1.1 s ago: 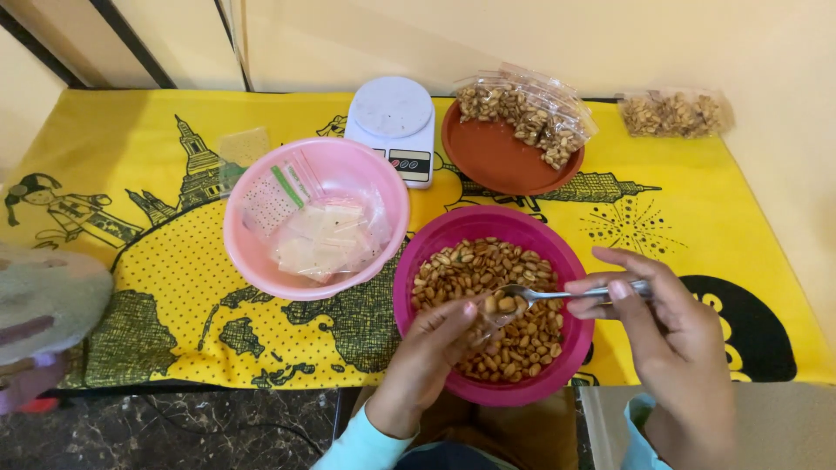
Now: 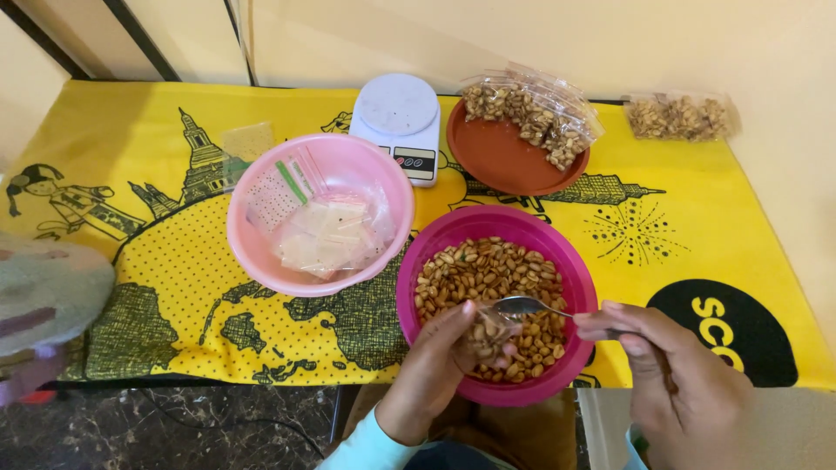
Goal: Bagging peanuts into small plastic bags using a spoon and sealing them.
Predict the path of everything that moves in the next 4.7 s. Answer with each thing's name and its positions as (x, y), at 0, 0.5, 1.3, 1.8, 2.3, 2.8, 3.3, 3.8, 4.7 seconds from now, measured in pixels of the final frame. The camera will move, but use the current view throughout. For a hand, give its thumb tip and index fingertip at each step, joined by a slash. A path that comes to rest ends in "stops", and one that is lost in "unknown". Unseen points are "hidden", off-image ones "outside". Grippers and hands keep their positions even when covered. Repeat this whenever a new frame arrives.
metal spoon: (562, 312) (587, 318) (544, 332) (535, 363) (513, 339) (548, 323) (581, 306) (578, 327) (567, 346)
small clear plastic bag of peanuts: (487, 334) (488, 345) (438, 299) (432, 300) (435, 304) (442, 303) (482, 329) (485, 329) (491, 341)
left hand: (472, 304)/(507, 307) (481, 311)/(515, 327) (419, 280)/(457, 273) (412, 279)/(447, 270) (416, 279)/(452, 272) (426, 283)/(457, 273) (465, 304)/(499, 304) (465, 303)/(502, 311) (503, 341)/(514, 334)
right hand: (631, 337)/(607, 303) (647, 292)/(635, 266) (579, 320)/(563, 289) (579, 357)/(564, 335) (534, 328)/(525, 308) (586, 308)/(576, 285) (641, 309)/(646, 288) (645, 357)/(655, 328) (634, 375)/(627, 340)

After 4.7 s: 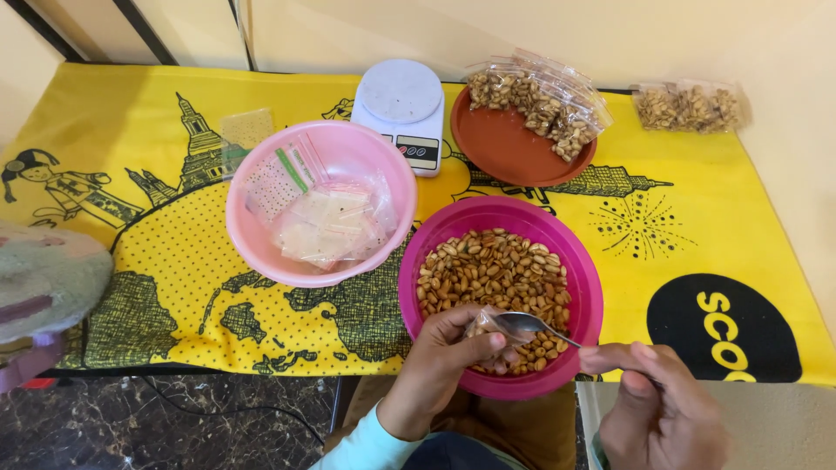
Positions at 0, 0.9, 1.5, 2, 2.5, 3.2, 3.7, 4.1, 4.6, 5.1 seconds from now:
metal spoon: (572, 342) (594, 320) (555, 301) (533, 295) stops
small clear plastic bag of peanuts: (494, 336) (471, 323) (480, 304) (504, 217) (493, 203) (502, 210) (500, 214) (503, 210) (505, 209) (498, 203)
left hand: (506, 336)/(517, 329) (481, 315)/(489, 312) (487, 297)/(486, 276) (521, 214)/(517, 210) (507, 200)/(504, 197) (510, 207)/(512, 200) (508, 211)/(510, 206) (510, 201)/(511, 197) (509, 205)/(510, 200) (492, 189)/(492, 190)
right hand: (641, 374)/(635, 338) (648, 339)/(657, 314) (596, 294)/(604, 280) (535, 242)/(534, 223) (512, 211)/(513, 206) (517, 214)/(519, 214) (514, 213)/(518, 217) (514, 210)/(515, 207) (514, 212)/(516, 213) (516, 212)/(517, 216)

